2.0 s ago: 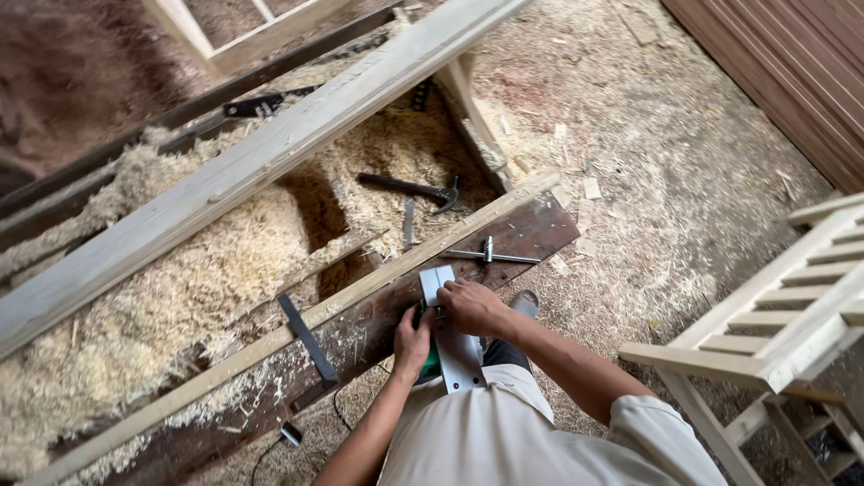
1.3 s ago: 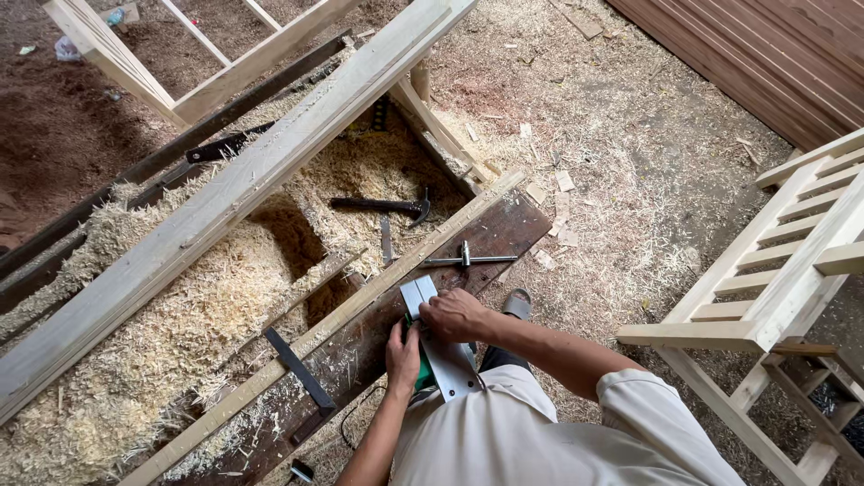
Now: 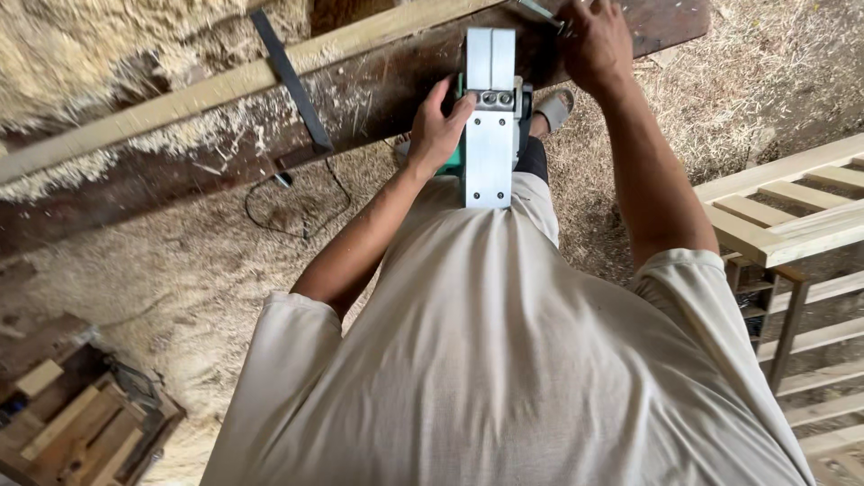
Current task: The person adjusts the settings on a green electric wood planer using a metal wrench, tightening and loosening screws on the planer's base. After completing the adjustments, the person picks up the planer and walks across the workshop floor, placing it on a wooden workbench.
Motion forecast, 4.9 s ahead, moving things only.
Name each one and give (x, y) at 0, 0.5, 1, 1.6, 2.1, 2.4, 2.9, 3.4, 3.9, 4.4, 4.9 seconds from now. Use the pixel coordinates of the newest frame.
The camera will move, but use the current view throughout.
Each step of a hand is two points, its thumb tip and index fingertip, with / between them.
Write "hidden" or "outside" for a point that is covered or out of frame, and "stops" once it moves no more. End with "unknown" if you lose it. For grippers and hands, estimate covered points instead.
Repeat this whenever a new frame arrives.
green electric planer with silver base: (486, 121) (495, 113) (500, 112) (502, 113) (490, 116) (486, 122) (490, 122) stops
metal T-handle socket wrench: (556, 22) (556, 80) (534, 72) (524, 91) (514, 94) (504, 80) (512, 78) (508, 81) (509, 76) (513, 77) (507, 88)
left hand: (473, 96)/(462, 76) (485, 95)/(468, 75) (493, 92)/(467, 69) (494, 93)/(466, 69) (496, 107)/(494, 77) (491, 97)/(499, 80) (501, 98)/(504, 76) (501, 95)/(500, 77) (504, 103)/(502, 84) (499, 94)/(504, 82) (503, 106)/(505, 87)
right hand: (555, 30)/(554, 6) (550, 93)/(536, 106) (534, 97)/(521, 112) (506, 105)/(505, 105) (509, 77)/(503, 94) (521, 90)/(514, 44) (516, 72)/(525, 93) (503, 65)/(512, 106) (506, 84)/(539, 92) (498, 100)/(520, 75) (501, 95)/(526, 61)

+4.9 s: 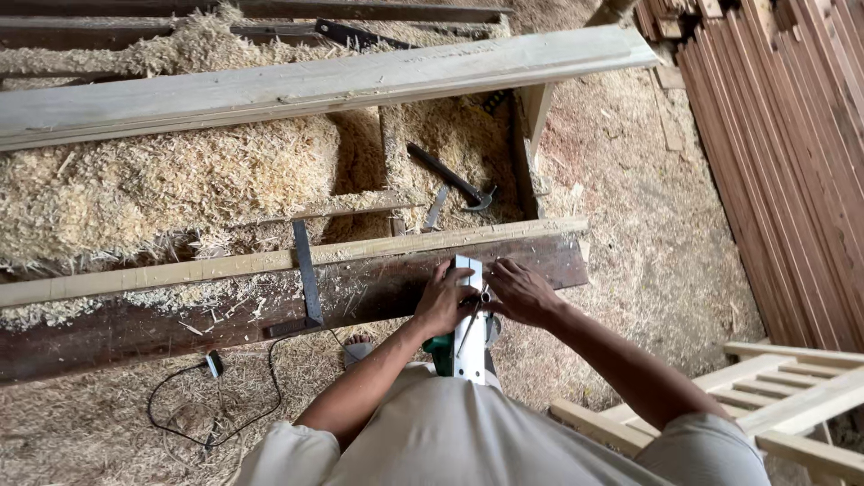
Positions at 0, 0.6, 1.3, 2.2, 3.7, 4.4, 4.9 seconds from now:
right hand: (482, 300)/(495, 283) (480, 302)/(505, 295) (478, 291)/(481, 303) (476, 293)/(482, 303) (478, 295)/(485, 307) (476, 291)/(474, 311) (475, 312)/(484, 285)

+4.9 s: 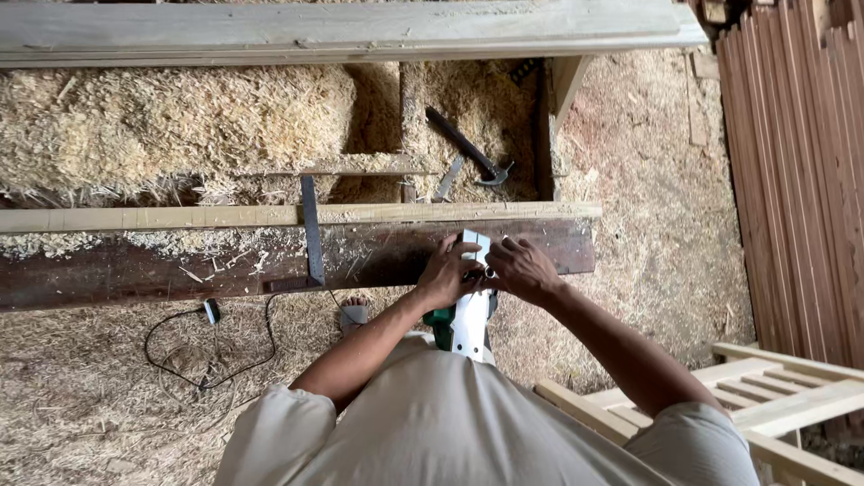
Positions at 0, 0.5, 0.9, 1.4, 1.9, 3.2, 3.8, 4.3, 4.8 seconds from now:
left hand: (480, 287)/(478, 263) (477, 287)/(480, 275) (469, 276)/(481, 272) (477, 286)/(480, 274) (485, 287)/(481, 276) (486, 289)/(480, 276) (466, 273)/(450, 256) (473, 265)/(485, 254) (473, 283)/(480, 278)
right hand: (478, 288)/(490, 262) (497, 269)/(502, 258) (490, 265)/(488, 294) (481, 301)/(482, 317) (499, 271)/(495, 253) (497, 273)/(479, 260) (495, 260)/(483, 287) (492, 266)/(498, 287) (483, 270)/(489, 288)

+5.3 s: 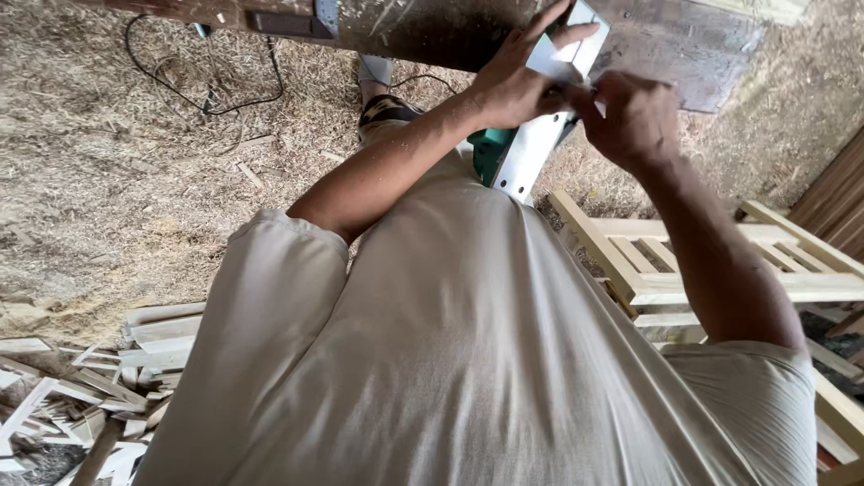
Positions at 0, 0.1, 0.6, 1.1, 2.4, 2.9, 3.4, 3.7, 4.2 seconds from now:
left hand: (564, 102)/(555, 90) (553, 92)/(549, 90) (554, 86)/(565, 74) (566, 102)/(569, 90) (564, 90)/(557, 87) (566, 101)/(574, 76) (559, 81)/(564, 84) (561, 95)/(567, 86) (545, 73)/(533, 57)
right hand: (575, 93)/(585, 89) (585, 77)/(574, 95) (563, 93)/(576, 76) (576, 108)/(604, 84) (571, 130)/(574, 136) (567, 93)/(595, 108) (570, 104)/(565, 130) (590, 85)/(577, 113) (593, 102)/(588, 111)

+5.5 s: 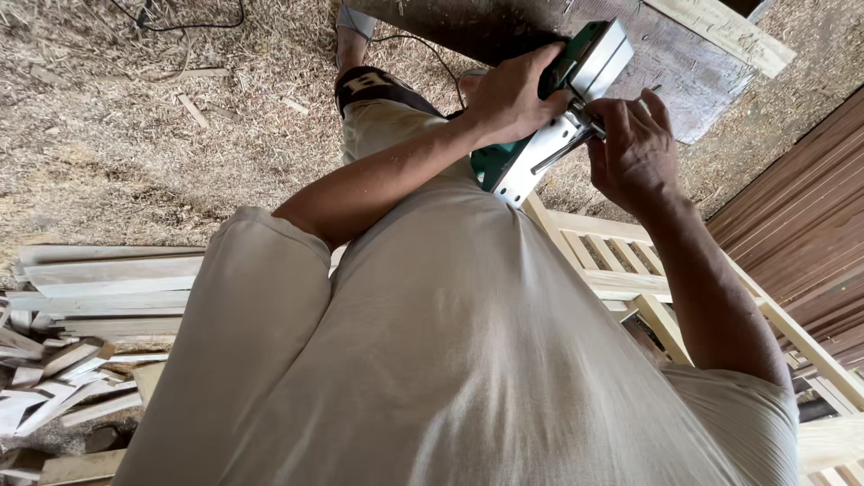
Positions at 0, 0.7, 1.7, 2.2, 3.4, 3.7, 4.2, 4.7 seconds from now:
green electric planer with silver base: (556, 116) (547, 122) (560, 111) (557, 113) (565, 98) (564, 96) (556, 114) (556, 110)
metal T-handle socket wrench: (595, 128) (583, 128) (572, 124) (584, 134) (577, 111) (574, 113) (582, 144) (584, 125)
right hand: (592, 128)/(590, 107) (578, 121)/(582, 120) (561, 121)/(564, 130) (553, 157)/(567, 144) (566, 100)/(569, 116) (566, 101)/(567, 123) (548, 167)/(564, 152) (552, 152)/(564, 137)

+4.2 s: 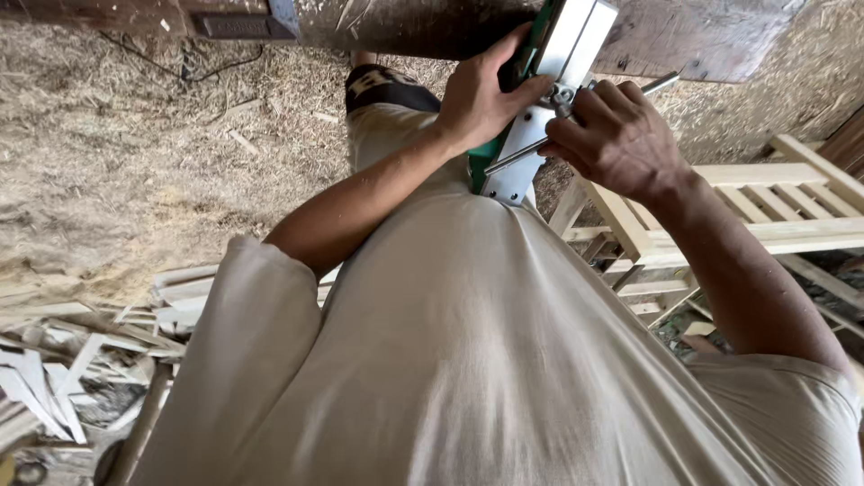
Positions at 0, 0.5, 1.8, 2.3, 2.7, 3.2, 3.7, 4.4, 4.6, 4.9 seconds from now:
metal T-handle socket wrench: (581, 124) (578, 103) (587, 134) (576, 111) (579, 116) (567, 97) (556, 102) (543, 82) (548, 95) (554, 101)
left hand: (549, 83)/(540, 30) (551, 80)/(534, 20) (544, 84)/(539, 37) (552, 86)/(536, 26) (550, 92)/(540, 30) (524, 81)/(527, 26) (531, 85)/(544, 35) (531, 81)/(529, 30) (530, 85)/(532, 63) (526, 78)/(531, 63)
right hand: (546, 156)/(562, 137) (548, 140)/(559, 120) (552, 156)/(568, 141) (564, 108)/(571, 109) (561, 103)/(572, 113) (564, 97)/(558, 106) (521, 113)/(518, 100) (530, 75)/(539, 89) (534, 87)/(541, 97) (541, 94)/(544, 96)

